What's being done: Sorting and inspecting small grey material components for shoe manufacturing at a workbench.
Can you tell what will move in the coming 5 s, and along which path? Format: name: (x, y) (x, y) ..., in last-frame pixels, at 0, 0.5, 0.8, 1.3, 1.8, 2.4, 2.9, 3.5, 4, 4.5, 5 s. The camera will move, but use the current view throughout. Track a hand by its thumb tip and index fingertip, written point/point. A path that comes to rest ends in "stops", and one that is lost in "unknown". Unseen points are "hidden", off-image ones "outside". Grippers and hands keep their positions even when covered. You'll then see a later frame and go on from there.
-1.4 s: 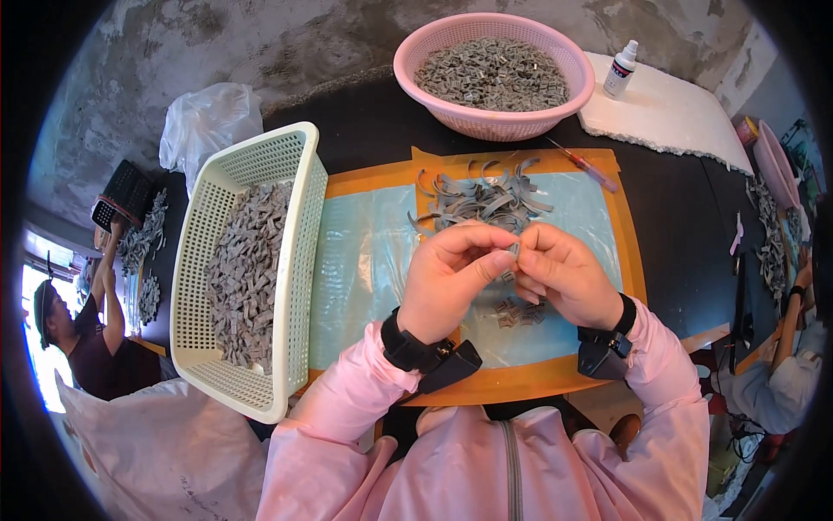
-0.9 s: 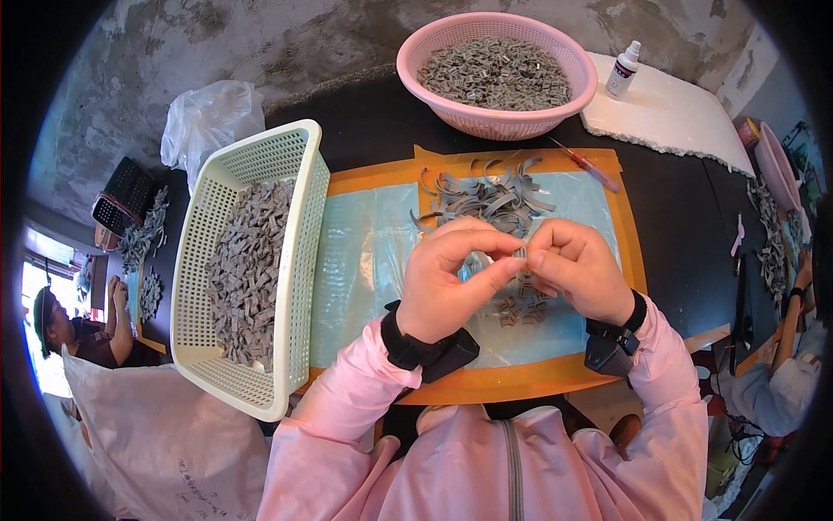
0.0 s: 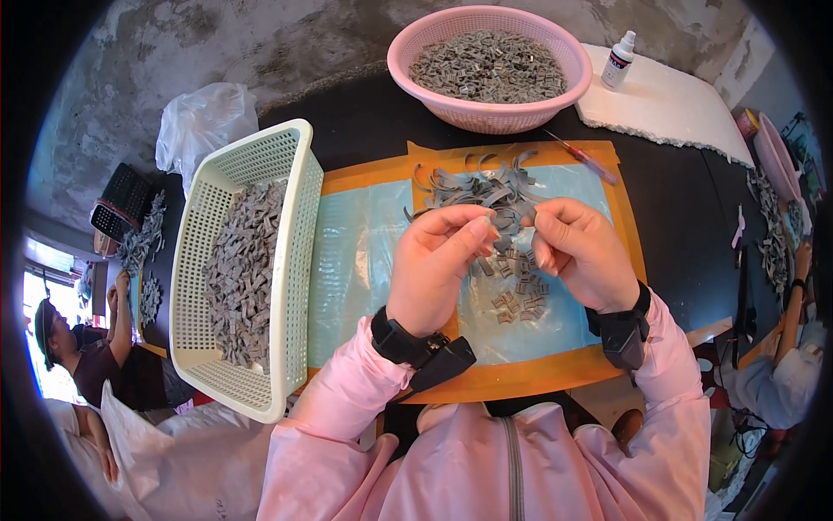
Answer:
curved grey material strip: (518, 218) (522, 250) (514, 246) (505, 219) (524, 227) (519, 257) (524, 258) stops
left hand: (472, 224)/(483, 212) (504, 250)/(510, 232) (499, 247)/(507, 230) (458, 214)/(482, 210) (487, 233)/(502, 222) (505, 256)/(512, 235) (511, 274)/(515, 248) (513, 273)/(516, 251) (510, 273)/(517, 252) (511, 266)/(507, 248) (509, 274)/(512, 251)
right hand: (547, 219)/(529, 226) (530, 236)/(521, 240) (523, 236)/(517, 243) (549, 224)/(520, 210) (555, 210)/(535, 198) (536, 254)/(530, 248) (536, 257)/(527, 259) (537, 253)/(532, 251) stops

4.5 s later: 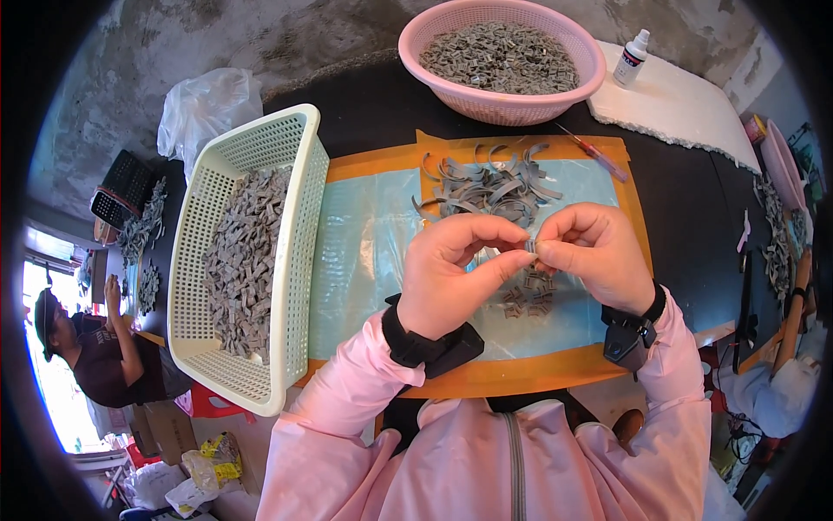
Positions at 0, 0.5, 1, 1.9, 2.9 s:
curved grey material strip: (532, 246) (537, 247) (530, 240) (545, 224) (542, 266)
small metal buckle: (528, 246) (534, 247) (525, 239) (518, 230) (535, 263)
left hand: (521, 259)/(518, 241) (518, 267)/(523, 244) (516, 260)/(515, 233) (513, 247)/(510, 223) (527, 272)/(534, 254)
right hand: (545, 248)/(540, 246) (545, 247)/(540, 245) (544, 244)/(537, 233) (568, 238)/(546, 213) (553, 267)/(552, 265)

